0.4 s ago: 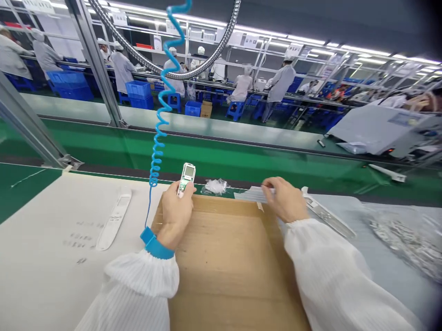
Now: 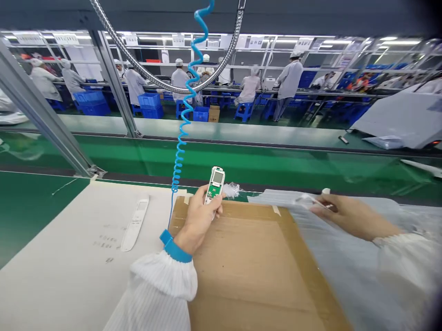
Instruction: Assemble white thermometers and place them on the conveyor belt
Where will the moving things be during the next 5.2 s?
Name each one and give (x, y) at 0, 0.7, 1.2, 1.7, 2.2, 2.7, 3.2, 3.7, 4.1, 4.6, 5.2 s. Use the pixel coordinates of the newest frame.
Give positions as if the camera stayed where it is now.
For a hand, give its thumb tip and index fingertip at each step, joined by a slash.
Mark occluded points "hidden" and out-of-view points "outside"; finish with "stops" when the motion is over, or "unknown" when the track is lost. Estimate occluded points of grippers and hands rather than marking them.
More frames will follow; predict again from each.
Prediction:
white thermometer body: (215, 185) (229, 183) (268, 188) (282, 197) (264, 199) (226, 188) (137, 157) stops
white thermometer front cover: (314, 203) (247, 195) (266, 191) (277, 199) (266, 198) (226, 187) (137, 157) stops
flat white thermometer panel: (135, 222) (135, 222) (135, 222) (135, 222) (135, 222) (135, 222) (147, 218) (158, 214) (165, 213) stops
left hand: (226, 194)/(219, 189) (215, 188)/(219, 194) (237, 204)/(240, 194) (244, 214)/(244, 202) (246, 211)/(244, 196) (210, 191)/(209, 190) (164, 168)/(164, 165) (156, 192)/(158, 187) (214, 202)/(216, 195) (209, 202)/(212, 198) (209, 203)/(212, 198)
right hand: (294, 194)/(289, 182) (246, 195)/(240, 186) (250, 191)/(241, 190) (263, 183)/(251, 195) (245, 193)/(232, 200) (250, 189)/(236, 188) (245, 192)/(235, 190) (242, 192)/(234, 192) (241, 199)/(244, 191) (239, 205)/(242, 192) (238, 209)/(241, 192)

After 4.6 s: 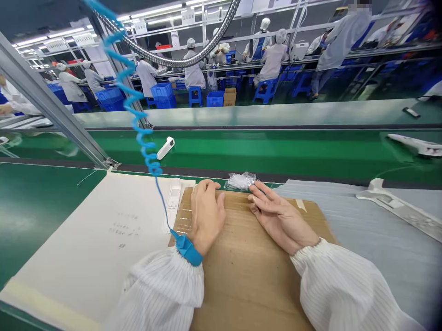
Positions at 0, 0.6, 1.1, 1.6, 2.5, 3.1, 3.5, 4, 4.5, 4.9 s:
white thermometer body: (416, 145) (416, 145) (416, 145) (416, 145) (416, 145) (416, 145) (416, 145) (416, 145) (416, 145) (288, 143)
left hand: (219, 194)/(222, 189) (219, 195)/(222, 189) (218, 195)/(221, 189) (218, 194)/(221, 189) (218, 194)/(221, 189) (218, 194)/(221, 189) (217, 193)/(220, 188) (209, 192)/(214, 170) (215, 188)/(219, 181) (214, 188)/(218, 181)
right hand: (253, 199)/(257, 183) (251, 203)/(256, 184) (252, 199)/(256, 186) (251, 197)/(255, 188) (251, 197)/(256, 188) (251, 198)/(256, 190) (251, 198)/(255, 190) (251, 198)/(257, 190) (280, 167)/(286, 163) (291, 151)/(295, 147)

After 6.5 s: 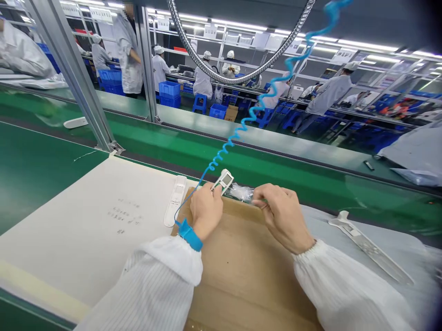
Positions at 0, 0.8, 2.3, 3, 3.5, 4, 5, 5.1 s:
white thermometer body: (222, 183) (234, 177) (314, 195) (297, 201) (293, 204) (282, 203) (198, 143) (198, 143)
white thermometer front cover: (369, 246) (354, 230) (293, 199) (286, 203) (286, 207) (278, 203) (198, 143) (198, 143)
left hand: (219, 188)/(220, 193) (239, 198)/(233, 188) (253, 207)/(255, 195) (258, 210)/(249, 195) (261, 220)/(254, 201) (239, 196)/(242, 216) (179, 179)/(184, 172) (188, 178)/(191, 169)
right hand: (257, 193)/(255, 200) (350, 230)/(361, 238) (274, 197)/(261, 190) (266, 194)/(253, 198) (269, 196)/(265, 198) (275, 192)/(262, 192) (257, 199)/(255, 196) (256, 200)/(256, 195)

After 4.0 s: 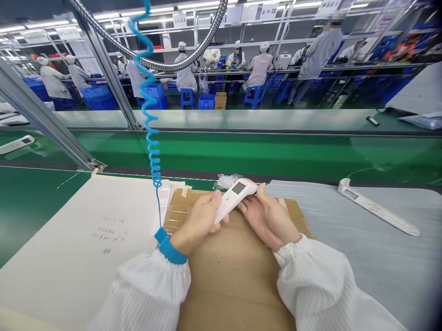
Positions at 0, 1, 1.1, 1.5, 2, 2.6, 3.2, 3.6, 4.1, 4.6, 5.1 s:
white thermometer body: (233, 198) (155, 146) stops
white thermometer front cover: (233, 198) (155, 146) stops
left hand: (221, 190)/(227, 211) (162, 184)/(165, 176) (169, 181)/(172, 171) (207, 196)/(211, 189) (205, 195)/(207, 189) stops
right hand: (257, 178)/(243, 180) (240, 189)/(240, 185) (240, 189)/(241, 185) (237, 200)/(243, 185) (239, 193)/(244, 185) (238, 192)/(243, 187) (237, 200)/(243, 187) (237, 201)/(242, 187) (236, 200)/(242, 187) (238, 193)/(242, 188) (237, 196)/(242, 188)

